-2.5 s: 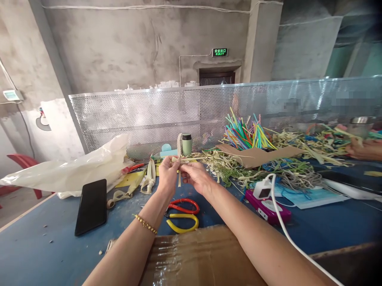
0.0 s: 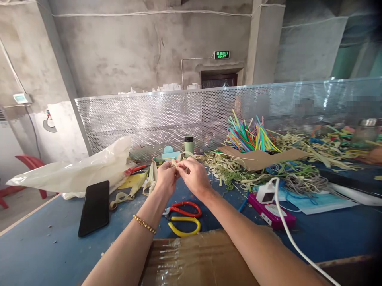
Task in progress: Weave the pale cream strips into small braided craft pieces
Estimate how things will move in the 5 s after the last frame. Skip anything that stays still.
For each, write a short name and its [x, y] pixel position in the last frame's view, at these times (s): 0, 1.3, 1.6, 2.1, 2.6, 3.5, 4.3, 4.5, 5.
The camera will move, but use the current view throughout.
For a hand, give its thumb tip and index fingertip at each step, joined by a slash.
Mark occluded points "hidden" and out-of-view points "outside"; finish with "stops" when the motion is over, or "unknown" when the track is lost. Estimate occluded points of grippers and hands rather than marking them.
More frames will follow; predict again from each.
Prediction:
pale cream woven strip piece: [175, 163] [183, 163] [183, 163] [183, 164] [180, 163] [176, 165] [181, 166] stops
left hand: [183, 166]/[177, 165] [185, 167]/[184, 169] [184, 168]/[183, 170] [186, 167]/[183, 170] [180, 166]/[178, 168] [180, 167]/[176, 168] [186, 168]/[183, 169] [186, 169]/[184, 168] [186, 170]/[184, 171]
right hand: [178, 167]/[176, 169] [188, 164]/[188, 165] [187, 164]/[186, 165] [186, 165]/[185, 167] [181, 171]/[183, 173] [179, 167]/[177, 168] [185, 162]/[184, 165] [185, 163]/[184, 164] [187, 165]/[186, 165]

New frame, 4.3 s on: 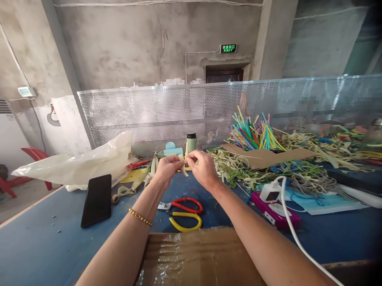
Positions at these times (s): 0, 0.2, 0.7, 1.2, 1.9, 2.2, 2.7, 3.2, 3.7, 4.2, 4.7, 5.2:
right hand: [187, 158]/[187, 161] [188, 159]/[187, 160] [190, 161]/[189, 161] [188, 161]/[188, 161] [189, 161]/[190, 164] [191, 158]/[188, 162] [186, 167]/[187, 171] [188, 161]/[185, 164] [187, 175]/[177, 174] [181, 165]/[180, 164] [184, 159]/[187, 159] [189, 161]/[190, 164]

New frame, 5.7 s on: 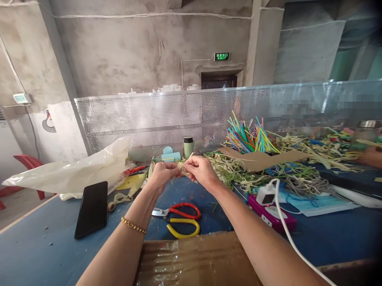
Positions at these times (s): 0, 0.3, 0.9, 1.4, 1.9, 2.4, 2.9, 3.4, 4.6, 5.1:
left hand: [185, 170]/[184, 172] [185, 172]/[185, 174] [185, 178]/[182, 182] [192, 180]/[191, 183] [189, 169]/[186, 173] [191, 172]/[190, 176] [189, 170]/[187, 173] [191, 172]/[188, 174] [181, 163]/[179, 164] [178, 160]/[174, 163]
right hand: [183, 165]/[185, 168] [184, 163]/[187, 165] [183, 164]/[182, 165] [186, 158]/[185, 159] [187, 164]/[189, 167] [187, 162]/[189, 165] [184, 167]/[187, 168] [184, 169]/[188, 169] [181, 172]/[183, 178] [179, 174]/[182, 179]

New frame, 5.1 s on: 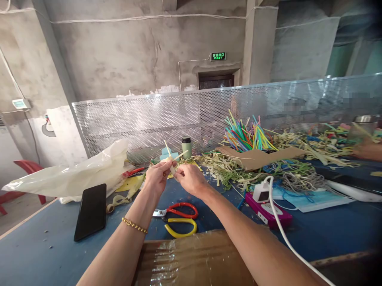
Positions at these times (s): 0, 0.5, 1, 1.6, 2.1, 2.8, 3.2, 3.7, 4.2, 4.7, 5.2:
pale cream woven strip piece: [172, 163] [176, 163] [182, 166] [186, 168] [183, 166] stops
left hand: [174, 161]/[171, 163] [180, 163]/[176, 164] [189, 174]/[186, 173] [189, 171]/[187, 173] [191, 171]/[189, 174] [186, 167]/[186, 171] [184, 166]/[184, 171] [183, 168]/[183, 172] [188, 168]/[187, 172] stops
right hand: [176, 174]/[179, 179] [181, 160]/[185, 170] [183, 162]/[187, 169] [181, 163]/[184, 167] [181, 163]/[183, 166] [181, 163]/[185, 168] [183, 160]/[185, 167] [183, 165]/[185, 169] [184, 163]/[188, 167] [184, 161]/[190, 169] [181, 165]/[181, 169]

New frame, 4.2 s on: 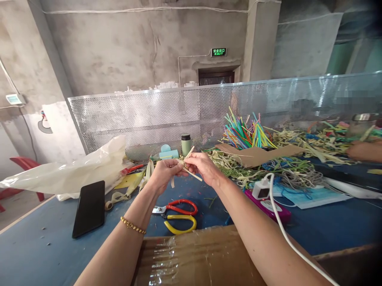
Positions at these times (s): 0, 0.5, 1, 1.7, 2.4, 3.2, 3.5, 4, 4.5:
left hand: [188, 165]/[187, 169] [186, 165]/[184, 168] [188, 166]/[184, 169] [184, 166]/[186, 168] [181, 159]/[179, 159] [180, 158]/[178, 161] [180, 155]/[178, 160] [185, 157]/[185, 162] [182, 158]/[181, 159]
right hand: [184, 160]/[188, 164] [183, 158]/[190, 166] [181, 162]/[181, 166] [186, 161]/[181, 163] [179, 161]/[181, 168] [179, 157]/[182, 164] [177, 157]/[182, 161] [180, 162]/[181, 164] [180, 162]/[184, 166]

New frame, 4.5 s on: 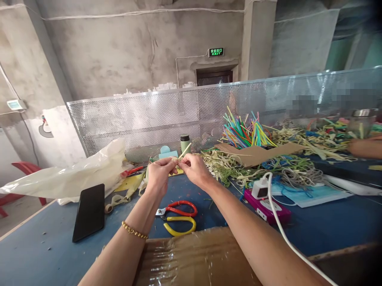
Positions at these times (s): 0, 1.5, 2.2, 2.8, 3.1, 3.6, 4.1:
left hand: [180, 159]/[179, 161] [181, 161]/[180, 169] [184, 163]/[182, 170] [185, 161]/[185, 171] [185, 162]/[183, 173] [187, 164]/[188, 164] [186, 171]/[188, 171]
right hand: [179, 163]/[182, 167] [180, 164]/[180, 167] [181, 157]/[184, 161] [182, 158]/[185, 162] [185, 157]/[187, 161] [185, 155]/[187, 159] [183, 158]/[188, 166]

